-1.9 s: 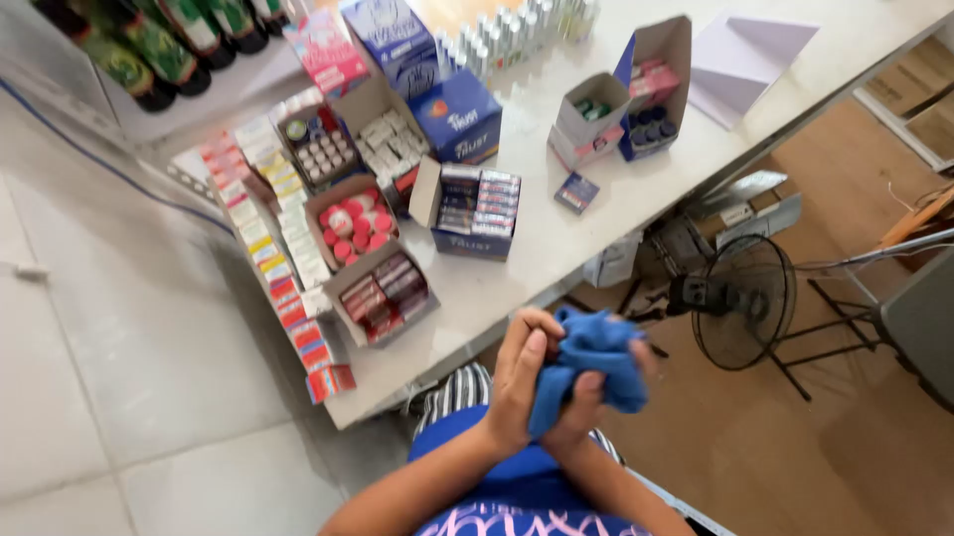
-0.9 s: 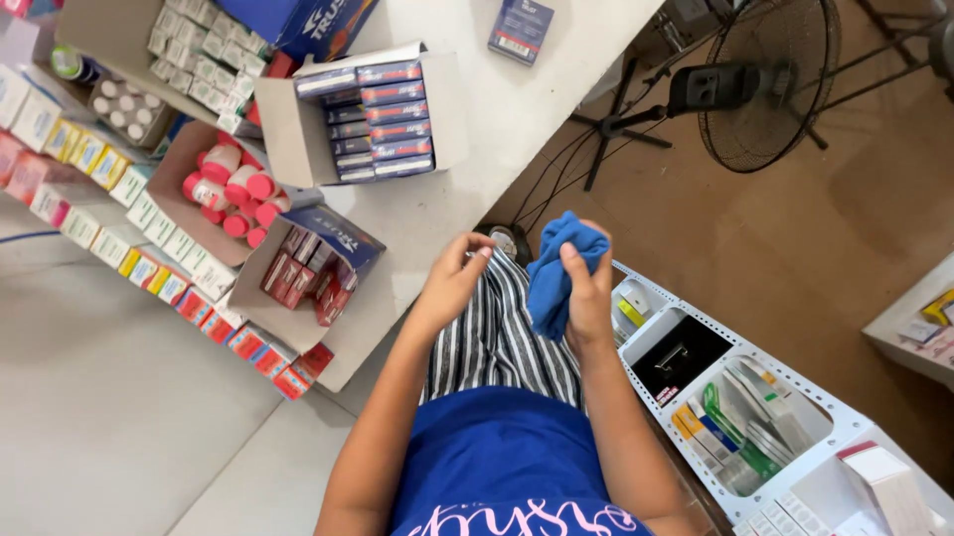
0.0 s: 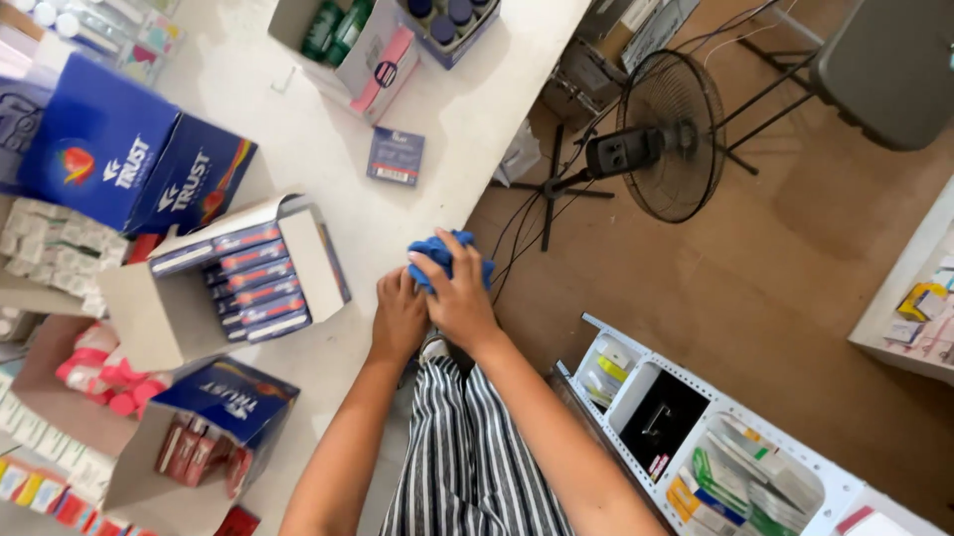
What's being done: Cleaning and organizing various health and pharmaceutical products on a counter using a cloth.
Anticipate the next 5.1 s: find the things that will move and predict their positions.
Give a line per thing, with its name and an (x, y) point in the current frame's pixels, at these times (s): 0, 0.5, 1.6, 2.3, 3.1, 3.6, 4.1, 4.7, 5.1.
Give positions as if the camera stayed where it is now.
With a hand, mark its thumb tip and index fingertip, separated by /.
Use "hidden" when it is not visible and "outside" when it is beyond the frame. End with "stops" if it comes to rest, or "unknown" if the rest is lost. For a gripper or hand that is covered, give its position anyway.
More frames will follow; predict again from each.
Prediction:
blue cloth: (444, 261) (418, 236) (416, 226) (430, 253) (486, 320) (482, 332) (496, 321) (555, 338) (559, 347)
small blue Trust packet: hidden hidden (433, 325) (433, 325) (409, 328) (401, 328) (406, 317) (534, 334) (529, 341)
left hand: (429, 300)/(427, 273) (414, 293)/(415, 274) (405, 286)/(396, 249) (423, 303)/(421, 284) (447, 327)/(431, 318) (420, 322)/(404, 332) (420, 312)/(407, 329) (543, 355)/(517, 326) (459, 397)/(429, 405)
right hand: (425, 280)/(419, 249) (411, 253)/(410, 222) (422, 239)/(414, 213) (438, 249)/(422, 248) (487, 330)/(485, 314) (484, 338)/(478, 324) (500, 330)/(492, 315) (548, 350)/(549, 319) (536, 364)/(549, 327)

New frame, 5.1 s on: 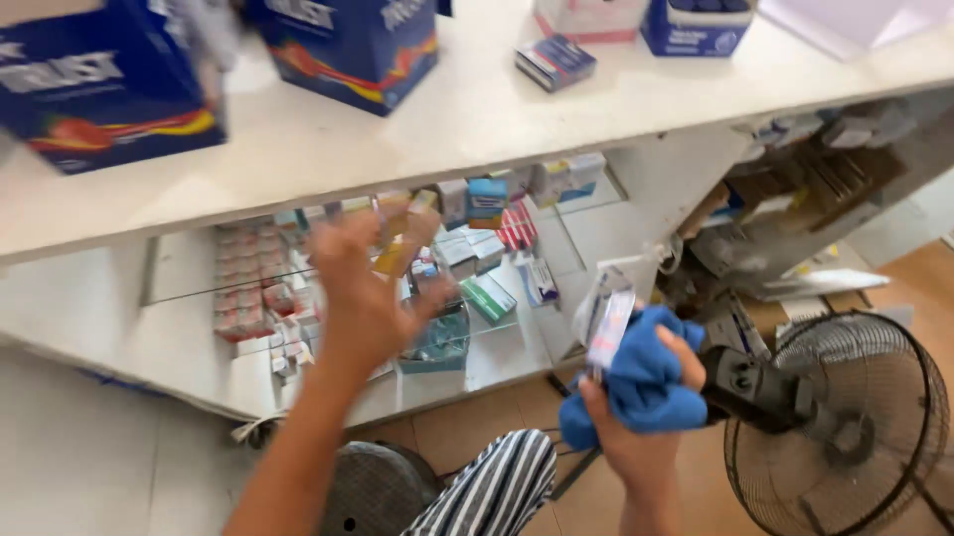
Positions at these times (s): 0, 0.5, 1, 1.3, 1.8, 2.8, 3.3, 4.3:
blue cloth: (644, 380) (341, 159) (301, 93) (326, 112) (405, 139) hidden hidden hidden
small blue Trust packet: (608, 328) (440, 224) (274, 123) (297, 133) outside hidden hidden hidden
left hand: (458, 288)/(432, 222) (297, 205)/(281, 163) (257, 189)/(233, 136) (195, 183)/(183, 144) (244, 162)/(254, 140) unknown
right hand: (582, 379)/(658, 330) (347, 204)/(324, 111) (284, 139)/(284, 68) (310, 149)/(322, 78) (388, 158)/(418, 106) unknown

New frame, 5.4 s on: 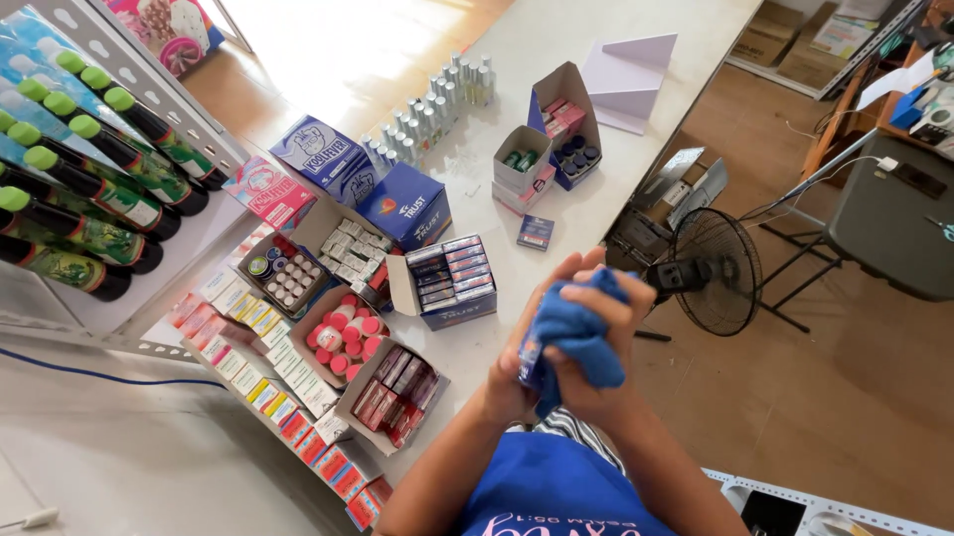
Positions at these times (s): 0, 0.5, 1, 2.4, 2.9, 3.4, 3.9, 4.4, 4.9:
blue cloth: (577, 335) (568, 337) (544, 373) (546, 342) (531, 326) (506, 325) (558, 289) (554, 290) (573, 303)
small blue Trust packet: (531, 359) (515, 343) (508, 322) hidden (440, 288) (447, 268) hidden hidden hidden
pair of small blue Trust packets: (535, 232) (535, 232) (535, 232) (535, 232) (535, 232) (535, 232) (535, 232) (551, 231) (571, 236)
left hand: (501, 359)/(575, 260) (536, 391)/(521, 267) (497, 333)/(512, 275) (531, 322)/(546, 318) (434, 279)/(434, 265) (441, 285)/(460, 261) (468, 261)/(458, 215) (548, 247)/(562, 222) (563, 246)/(563, 211)
right hand: (539, 347)/(556, 338) (551, 369)/(540, 334) (527, 400)/(524, 355) (514, 350)/(548, 321) (516, 327)/(529, 298) (494, 330)/(499, 302) (548, 269)/(560, 257) (525, 287)/(542, 260) (530, 282)/(542, 270)

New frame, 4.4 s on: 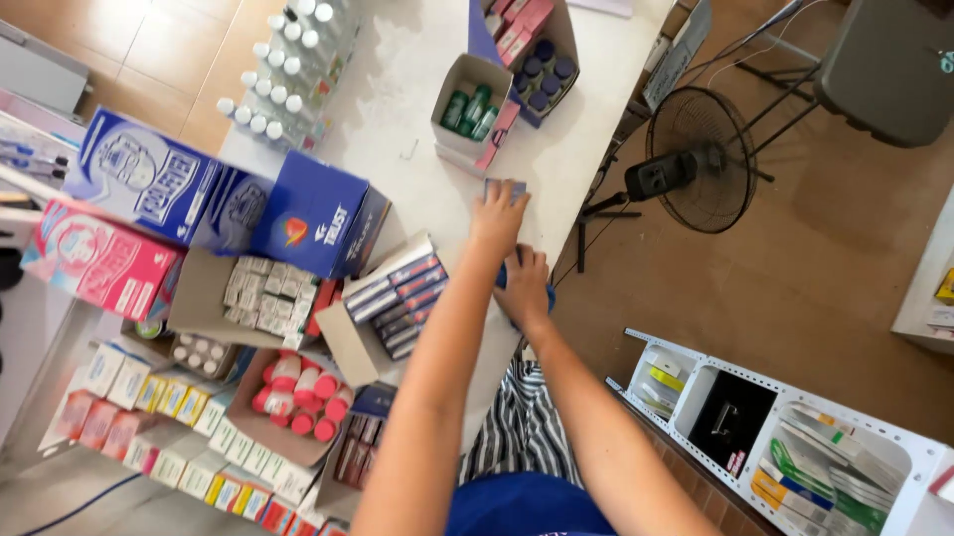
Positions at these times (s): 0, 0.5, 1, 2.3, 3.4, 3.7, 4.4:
blue cloth: (525, 283) (548, 295) (526, 262) outside outside outside outside
pair of small blue Trust packets: (510, 194) (535, 194) (476, 272) outside outside outside (507, 498)
left hand: (510, 228)/(524, 193) (529, 223)/(523, 178) (478, 290)/(458, 230) outside outside outside/(462, 522) (488, 486)/(540, 442)
right hand: (489, 282)/(505, 246) (494, 274)/(507, 256) (510, 252)/(530, 231) outside outside outside outside/(562, 533)

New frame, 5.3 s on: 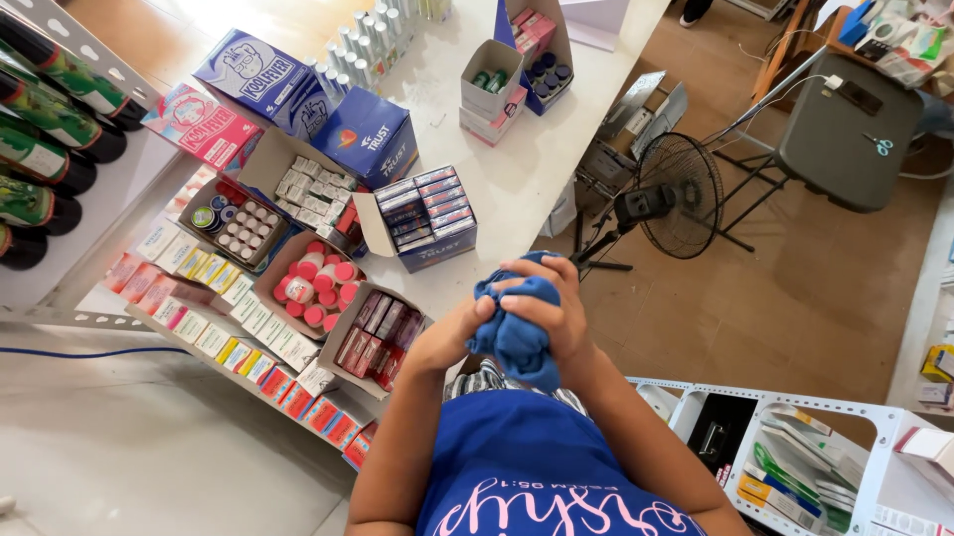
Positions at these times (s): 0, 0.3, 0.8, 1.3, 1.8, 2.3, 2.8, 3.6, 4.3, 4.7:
blue cloth: (517, 325) (551, 279) (491, 338) (532, 230) (519, 181) (542, 174) (532, 226) (518, 218) stops
pair of small blue Trust packets: (491, 309) (487, 309) (468, 275) (490, 275) (482, 257) (493, 171) (492, 150) (406, 196) (396, 195) (395, 174)
left hand: (477, 294)/(516, 285) (488, 319)/(518, 262) (444, 251)/(472, 234) (471, 257)/(508, 223) (478, 207)/(503, 232) (476, 136)/(502, 145) (501, 146)/(499, 133) (409, 206)/(405, 184) (402, 203)/(390, 188) (403, 206)/(381, 145)
right hand: (488, 341)/(506, 302) (520, 296)/(555, 249) (466, 352)/(491, 297) (506, 240)/(542, 201) (489, 197)/(523, 155) (538, 165)/(556, 164) (487, 215)/(492, 191) (467, 211)/(479, 184) (476, 208)/(481, 183) (480, 211)/(484, 188)

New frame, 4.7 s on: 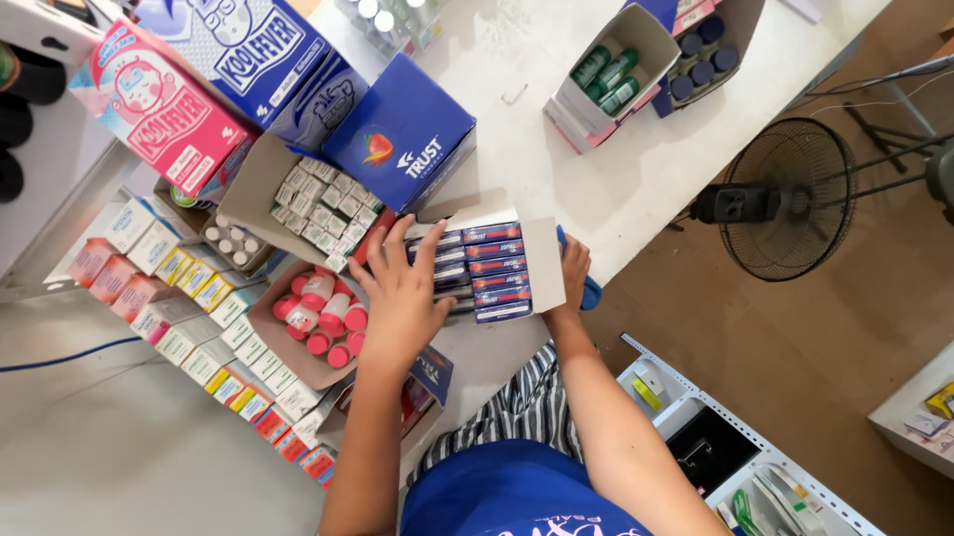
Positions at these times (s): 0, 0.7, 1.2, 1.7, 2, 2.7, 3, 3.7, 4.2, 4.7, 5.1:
blue cloth: (586, 286) (574, 303) (573, 305) (572, 307) (574, 300) (586, 481) outside outside outside outside outside
bunch of small green bottles: (608, 77) (568, 102) (584, 96) (623, 77) (566, 120) (497, 395) (534, 471) outside outside outside outside
left hand: (448, 298)/(433, 220) (604, 124)/(601, 88) (596, 135)/(610, 101) (628, 103)/(648, 75) (610, 105)/(590, 76) (532, 402)/(507, 390) (576, 507)/(553, 483) outside outside outside outside
right hand: (535, 260)/(548, 234) (526, 275)/(535, 251) (524, 279)/(533, 256) (527, 278)/(532, 254) (523, 277)/(536, 250) (570, 483)/(624, 452) outside outside outside outside outside

